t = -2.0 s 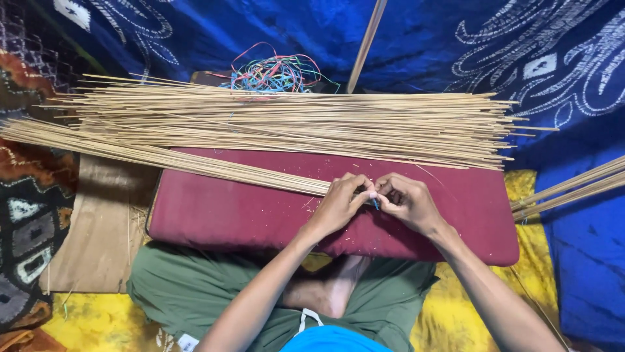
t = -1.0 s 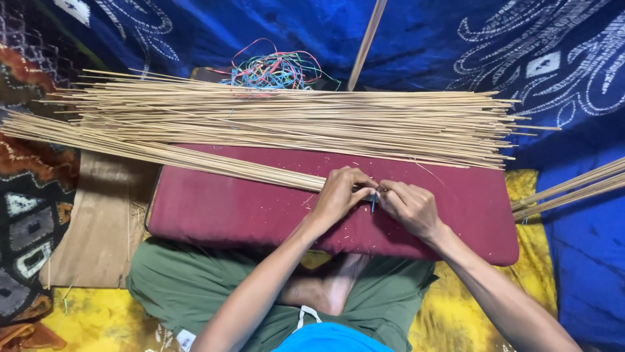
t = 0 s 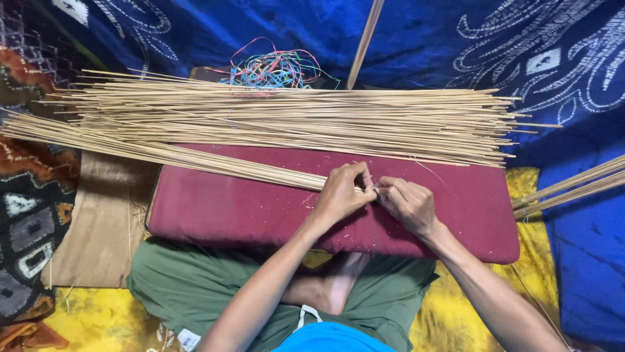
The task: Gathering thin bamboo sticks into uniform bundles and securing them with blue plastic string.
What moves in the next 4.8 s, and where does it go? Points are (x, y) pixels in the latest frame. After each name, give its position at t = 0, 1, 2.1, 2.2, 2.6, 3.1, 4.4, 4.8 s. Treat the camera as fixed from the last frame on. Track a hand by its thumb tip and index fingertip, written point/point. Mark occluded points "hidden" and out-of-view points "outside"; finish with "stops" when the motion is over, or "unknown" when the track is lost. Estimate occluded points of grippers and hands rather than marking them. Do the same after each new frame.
left hand: (371, 192)/(367, 188) (369, 195)/(368, 194) (371, 214)/(366, 213) (371, 215)/(366, 212) (374, 221)/(372, 212) (377, 187)/(373, 183) stops
right hand: (381, 187)/(387, 194) (385, 186)/(385, 188) (386, 191)/(385, 191) (384, 190)/(386, 190) (393, 203)/(391, 203) (370, 209)/(374, 209) (380, 200)/(381, 197) (382, 190)/(379, 185)

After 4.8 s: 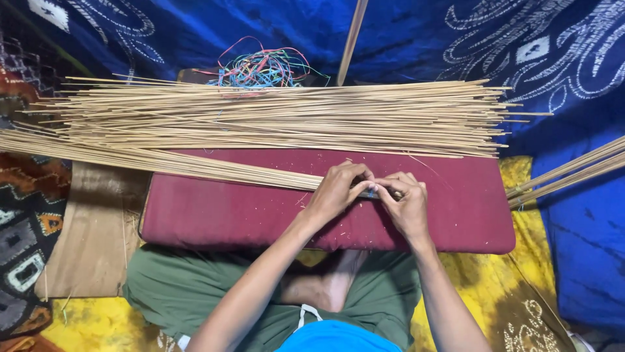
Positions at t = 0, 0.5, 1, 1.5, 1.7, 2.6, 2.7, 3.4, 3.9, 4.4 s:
left hand: (370, 186)/(369, 183) (368, 186)/(365, 186) (368, 185)/(362, 187) (365, 188)/(361, 185) (365, 185)/(362, 180) (362, 186)/(361, 167) stops
right hand: (375, 189)/(372, 183) (378, 185)/(376, 184) (377, 181)/(376, 178) (382, 176)/(382, 165) (374, 192)/(376, 188) (368, 193)/(370, 191) (368, 194)/(370, 192) (365, 194)/(370, 191) (373, 192)/(375, 192) (376, 199)/(377, 198)

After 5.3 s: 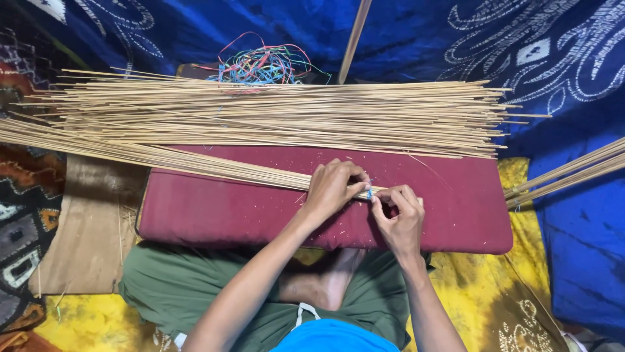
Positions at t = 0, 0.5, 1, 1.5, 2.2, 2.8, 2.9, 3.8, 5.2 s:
bundle of thin bamboo sticks: (196, 164) (197, 164) (192, 165) (194, 165) (194, 164) (195, 164) (199, 167) (265, 154) outside
blue plastic string: (369, 194) (370, 192) (370, 196) (369, 193) (367, 193) hidden hidden (501, 188) hidden
left hand: (363, 188)/(364, 185) (361, 183)/(362, 181) (363, 191)/(365, 185) (362, 187)/(361, 186) (363, 183)/(365, 180) (298, 193)/(302, 173) (298, 197)/(302, 177) (281, 173)/(295, 147) (611, 178)/(611, 164)
right hand: (373, 200)/(375, 197) (372, 197)/(374, 193) (370, 199)/(372, 195) (370, 201)/(371, 199) (367, 204)/(367, 201) (329, 198)/(327, 176) (321, 199)/(318, 175) (414, 192)/(408, 173) (571, 190)/(622, 186)

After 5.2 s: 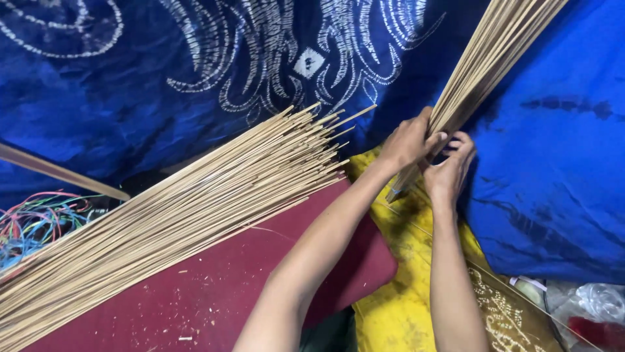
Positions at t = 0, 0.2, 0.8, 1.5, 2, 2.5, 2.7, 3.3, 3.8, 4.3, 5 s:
bundle of thin bamboo sticks: (478, 64) (476, 55) (484, 60) outside stops
single thin bamboo stick: hidden hidden hidden hidden hidden hidden hidden (129, 297) (113, 350) outside outside
left hand: (440, 138)/(434, 122) (442, 127)/(432, 95) (438, 127)/(438, 105) (259, 217)/(278, 197) (111, 312)/(112, 302) (119, 294)/(115, 296) (132, 289)/(129, 287) outside outside outside outside
right hand: (423, 156)/(456, 133) (402, 148)/(441, 126) (434, 136)/(428, 133) (386, 167)/(379, 165) (203, 265)/(188, 257) (203, 251)/(196, 256) (207, 249)/(198, 252) (234, 229)/(234, 226) (161, 319)/(150, 322) (194, 296)/(185, 304) (196, 298)/(184, 307)

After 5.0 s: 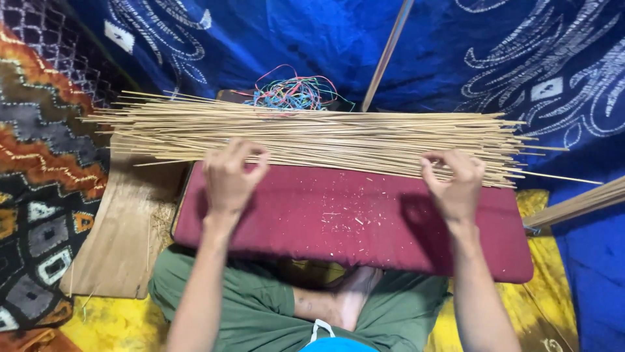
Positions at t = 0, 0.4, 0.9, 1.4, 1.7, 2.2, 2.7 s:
single thin bamboo stick: (371, 157) (309, 167) (275, 168) (251, 170) (247, 166) (262, 185) (260, 167)
left hand: (262, 157)/(264, 153) (338, 171)/(339, 167) (306, 174)/(308, 171) (323, 179)/(324, 177) (347, 180)/(350, 177) (326, 192)/(328, 190) (282, 172)/(283, 168)
right hand: (423, 162)/(420, 159) (378, 176)/(377, 171) (404, 180)/(401, 177) (415, 188)/(416, 182) (405, 187)/(402, 184) (400, 200)/(397, 194) (400, 179)/(400, 176)

